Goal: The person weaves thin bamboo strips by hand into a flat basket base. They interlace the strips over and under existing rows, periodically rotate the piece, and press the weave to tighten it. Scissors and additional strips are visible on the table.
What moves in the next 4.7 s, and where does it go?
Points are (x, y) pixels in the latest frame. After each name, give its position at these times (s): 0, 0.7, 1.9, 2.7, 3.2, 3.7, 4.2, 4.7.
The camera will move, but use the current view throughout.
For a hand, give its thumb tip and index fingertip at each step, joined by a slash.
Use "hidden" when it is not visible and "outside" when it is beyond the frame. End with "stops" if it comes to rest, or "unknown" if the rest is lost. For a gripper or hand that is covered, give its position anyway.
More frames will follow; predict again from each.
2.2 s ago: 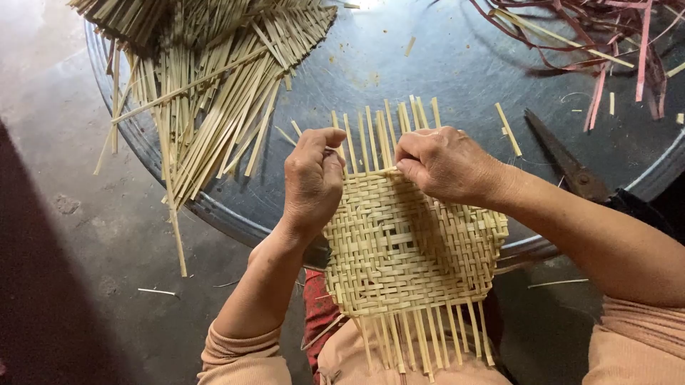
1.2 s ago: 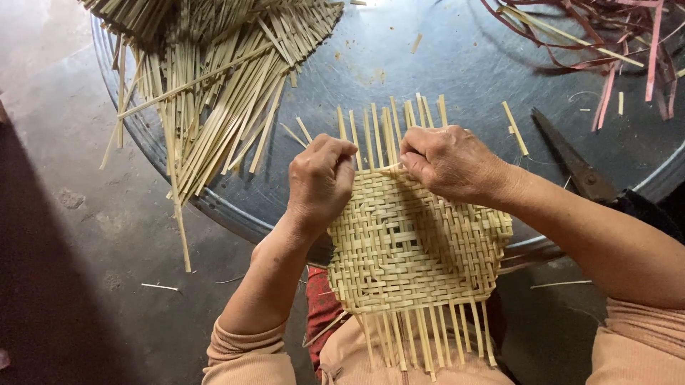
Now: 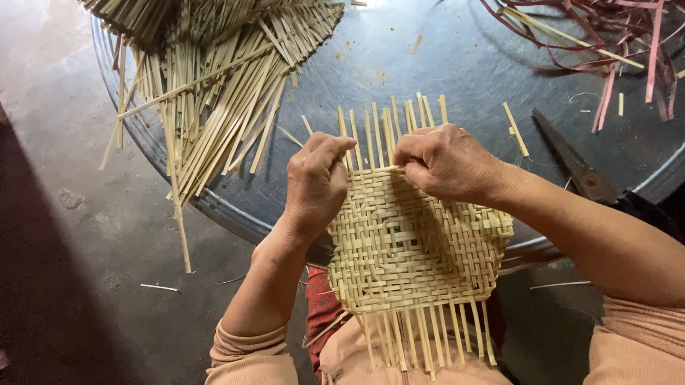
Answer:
woven bamboo basket base: (413, 236) (414, 209) (397, 172) stops
left hand: (336, 155)/(355, 146) (332, 145)/(336, 119) (296, 131)/(284, 106) (288, 131)/(273, 113) (283, 123)/(277, 117) (296, 124)/(299, 121) (284, 124)/(293, 140) (303, 135)/(292, 143)
right hand: (404, 163)/(404, 168) (406, 131)/(400, 133) (415, 12)/(414, 3) (440, 86)/(431, 88) (440, 92)/(414, 72) (441, 95)/(413, 71) (432, 95)/(411, 71) (437, 90)/(414, 62)

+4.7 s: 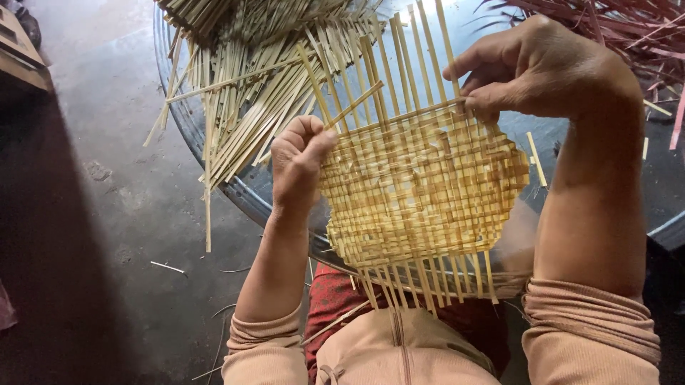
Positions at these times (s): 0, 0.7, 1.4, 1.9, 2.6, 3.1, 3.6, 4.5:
woven bamboo basket base: (418, 184) (418, 184) (418, 183) (416, 180) (422, 172) (426, 145) (411, 148) (409, 161)
left hand: (333, 135)/(323, 141) (335, 142)/(319, 142) (336, 143)/(313, 141) (305, 116)/(316, 128) (322, 126)/(293, 105) (480, 223)/(418, 113) (349, 162)/(321, 79) (332, 175)/(325, 121)
right hand: (465, 109)/(446, 81) (465, 108)/(444, 81) (463, 108)/(444, 80) (462, 99)/(451, 74) (471, 86)/(457, 51) (459, 40)/(460, 40) (391, 112)/(401, 53) (463, 92)/(469, 70)

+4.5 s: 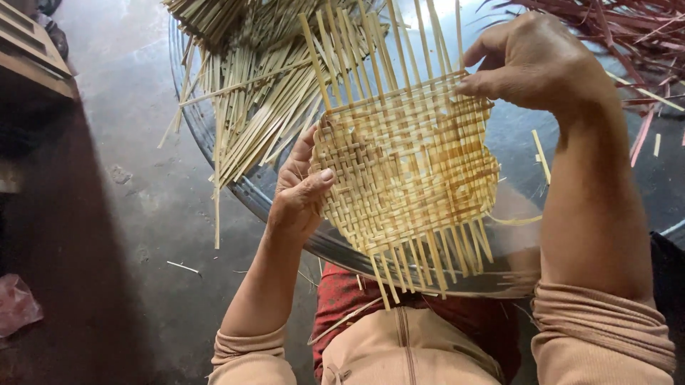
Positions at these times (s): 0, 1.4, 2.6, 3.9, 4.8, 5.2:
woven bamboo basket base: (407, 160) (405, 169) (419, 81) (426, 33) (431, 74) (443, 95)
left hand: (329, 174)/(325, 122) (336, 162)/(335, 129) (340, 63)/(353, 31) (333, 27)/outside (336, 57)/(344, 30) (359, 60)/(369, 38)
right hand: (461, 92)/(467, 70) (461, 99)/(448, 88) (526, 35)/(517, 59) (526, 14)/(528, 12) outside (537, 8)/outside

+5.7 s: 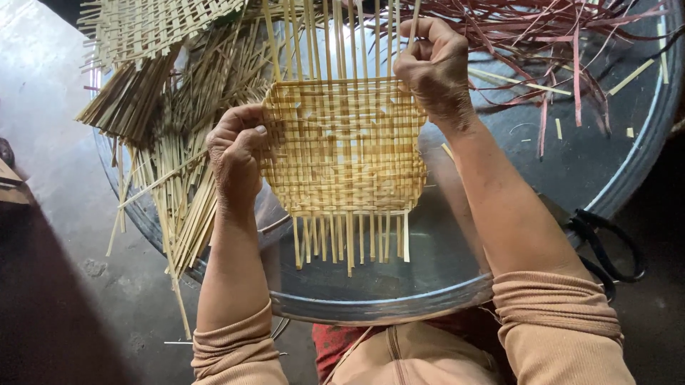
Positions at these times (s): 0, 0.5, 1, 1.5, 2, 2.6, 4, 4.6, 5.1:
woven bamboo basket base: (344, 147) (331, 128) (315, 101) (336, 156) (346, 184) (366, 195) (389, 212) stops
left hand: (261, 131)/(267, 111) (247, 129)/(248, 107) (314, 129)/(261, 56) (270, 167)/(260, 122) (287, 162)/(273, 118) (302, 153)/(304, 140) (322, 160)/(314, 169) (332, 214)/(316, 181) (329, 209)/(315, 183)
right hand: (399, 57)/(396, 34) (399, 70)/(381, 36) (348, 76)/(345, 47) (300, 135)/(291, 130) (326, 143)/(315, 135) (318, 125)/(307, 121) (323, 137)/(327, 149) (341, 160)/(342, 158) (352, 163)/(342, 167)

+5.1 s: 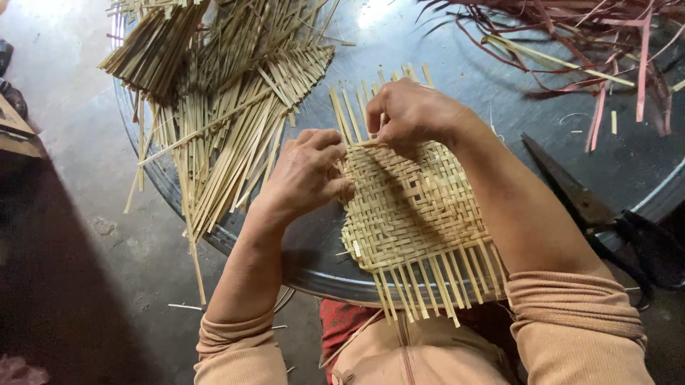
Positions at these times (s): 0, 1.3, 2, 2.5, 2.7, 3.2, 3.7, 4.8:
left hand: (357, 186)/(344, 158) (355, 138)/(350, 148) (354, 139)/(353, 147) (346, 141)/(350, 148) (346, 140)/(349, 150) (347, 136)/(348, 149) (344, 139)/(348, 148) (346, 132)/(344, 134)
right hand: (387, 140)/(376, 143) (384, 95)/(357, 94) (368, 94)/(336, 68) (360, 102)/(344, 74) (369, 106)/(352, 62) (357, 111)/(349, 75) (356, 96)/(359, 97) (375, 42)/(379, 27)

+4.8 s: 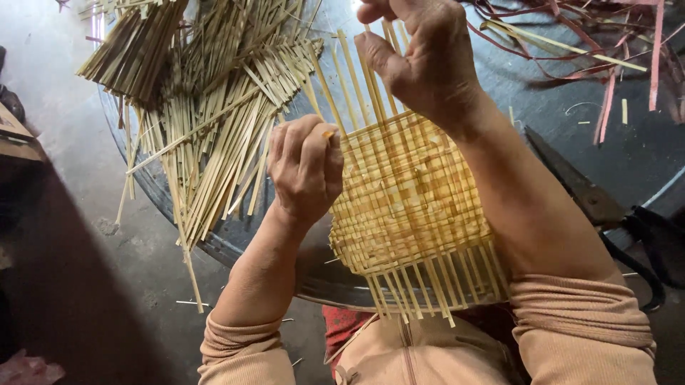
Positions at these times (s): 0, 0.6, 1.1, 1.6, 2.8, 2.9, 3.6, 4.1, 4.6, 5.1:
woven bamboo basket base: (409, 192) (399, 196) (398, 207) (385, 190) (349, 137) (338, 122) (325, 125) (351, 191) (361, 245) (351, 250)
left hand: (332, 136)/(331, 137) (325, 163)/(325, 150) (343, 146)/(290, 82) (310, 139)/(224, 72) (75, 194)/(151, 208) (227, 205)/(212, 207) (270, 244)/(268, 243) (282, 252)/(280, 232) (246, 262)/(252, 233) (260, 228)/(253, 190)
right hand: (361, 34)/(364, 18) (357, 58)/(351, 24) (366, 41)/(363, 19) (414, 89)/outside (547, 143)/(519, 146) (491, 215)/(467, 206) (427, 198)/(412, 168) (421, 164)/(408, 134) (399, 162)/(382, 126) (389, 172)/(383, 165)

